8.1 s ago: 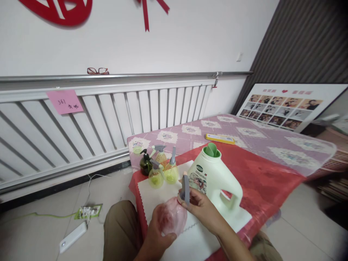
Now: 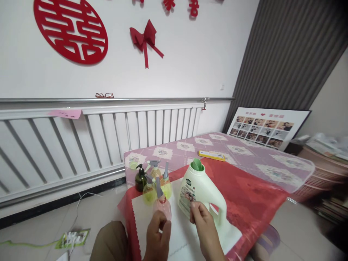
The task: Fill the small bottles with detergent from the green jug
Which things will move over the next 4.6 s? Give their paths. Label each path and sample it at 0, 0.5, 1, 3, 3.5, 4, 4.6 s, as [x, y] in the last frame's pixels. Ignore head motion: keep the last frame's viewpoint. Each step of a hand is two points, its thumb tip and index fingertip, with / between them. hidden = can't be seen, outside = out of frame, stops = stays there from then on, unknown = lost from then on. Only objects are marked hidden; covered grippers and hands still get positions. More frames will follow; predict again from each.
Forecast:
clear pink round bottle: [163, 209] [159, 210] hidden hidden hidden [167, 217] [167, 215]
gray trigger spray head with pink collar: [159, 189] [158, 188] [160, 184] [230, 191] hidden hidden hidden
left hand: [168, 217]/[166, 227] [165, 211]/[153, 199] unknown
right hand: [193, 201]/[193, 214] [162, 199]/[165, 188] [162, 194]/[162, 187] [228, 198]/[229, 196] [213, 202]/[215, 204] [222, 200]/[218, 197] [210, 203]/[212, 198]

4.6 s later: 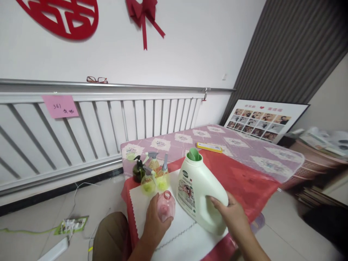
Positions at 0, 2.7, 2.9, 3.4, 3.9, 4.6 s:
pale green detergent jug: [201, 191] [219, 201] [220, 200] [219, 197] stops
right hand: [210, 194]/[211, 190] [202, 185]/[212, 185] [202, 186]/[212, 188] [202, 185]/[210, 187] [200, 185]/[208, 185] [199, 185]/[209, 185]

